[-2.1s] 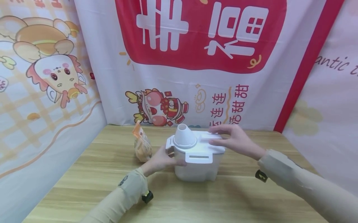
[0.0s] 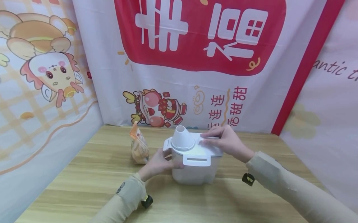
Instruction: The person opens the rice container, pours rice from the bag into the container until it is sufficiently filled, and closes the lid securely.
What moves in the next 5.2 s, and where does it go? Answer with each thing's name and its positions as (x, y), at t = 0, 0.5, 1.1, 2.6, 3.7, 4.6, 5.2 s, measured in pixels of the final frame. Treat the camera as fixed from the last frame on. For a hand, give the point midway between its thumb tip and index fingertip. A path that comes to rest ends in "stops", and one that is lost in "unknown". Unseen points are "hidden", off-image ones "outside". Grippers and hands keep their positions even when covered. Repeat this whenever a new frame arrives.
white container lid with cone cup: (195, 144) (194, 144) (194, 144) (195, 142) (196, 139) (209, 135) (226, 135)
right hand: (199, 140) (199, 139) (199, 139) (201, 137) (201, 134) (214, 128) (230, 128)

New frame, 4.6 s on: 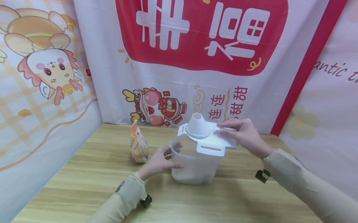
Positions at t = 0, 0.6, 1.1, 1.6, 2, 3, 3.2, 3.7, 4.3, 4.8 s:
white container lid with cone cup: (210, 135) (227, 135) (239, 138) (245, 147) (255, 148) (258, 159) stops
right hand: (215, 128) (231, 128) (244, 132) (251, 144) (260, 147) (260, 157) (260, 156) (244, 143) (220, 150) (215, 152)

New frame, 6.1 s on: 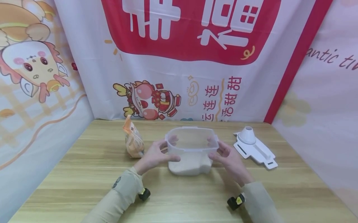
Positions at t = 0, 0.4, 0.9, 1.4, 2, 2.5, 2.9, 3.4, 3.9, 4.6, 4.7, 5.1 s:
left hand: (175, 147) (175, 147) (176, 146) (175, 146) (157, 135) (121, 125) (127, 136) (131, 136) (131, 135) (131, 136) stops

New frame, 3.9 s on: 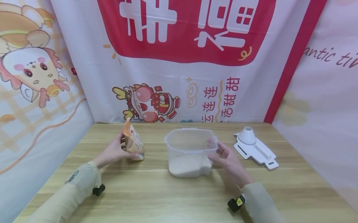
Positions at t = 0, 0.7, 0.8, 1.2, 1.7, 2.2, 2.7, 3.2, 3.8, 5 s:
orange and white rice bag: (133, 142) (134, 142) (134, 142) (134, 143) (135, 143) (134, 143) (132, 144) (130, 144) (130, 145) (151, 135)
left hand: (130, 138) (131, 139) (131, 139) (132, 140) (133, 141) (133, 141) (131, 140) (128, 141) (130, 142) (147, 130)

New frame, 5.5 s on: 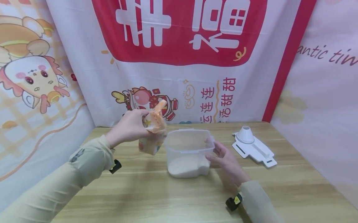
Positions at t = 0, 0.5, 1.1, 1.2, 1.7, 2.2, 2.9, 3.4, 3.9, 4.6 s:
orange and white rice bag: (154, 129) (158, 128) (161, 129) (162, 129) (165, 129) (169, 129) (173, 129) (178, 131) (179, 132) (180, 134)
left hand: (153, 129) (157, 124) (164, 124) (165, 125) (167, 129) (170, 130) (171, 130) (173, 130) (175, 132) (177, 135)

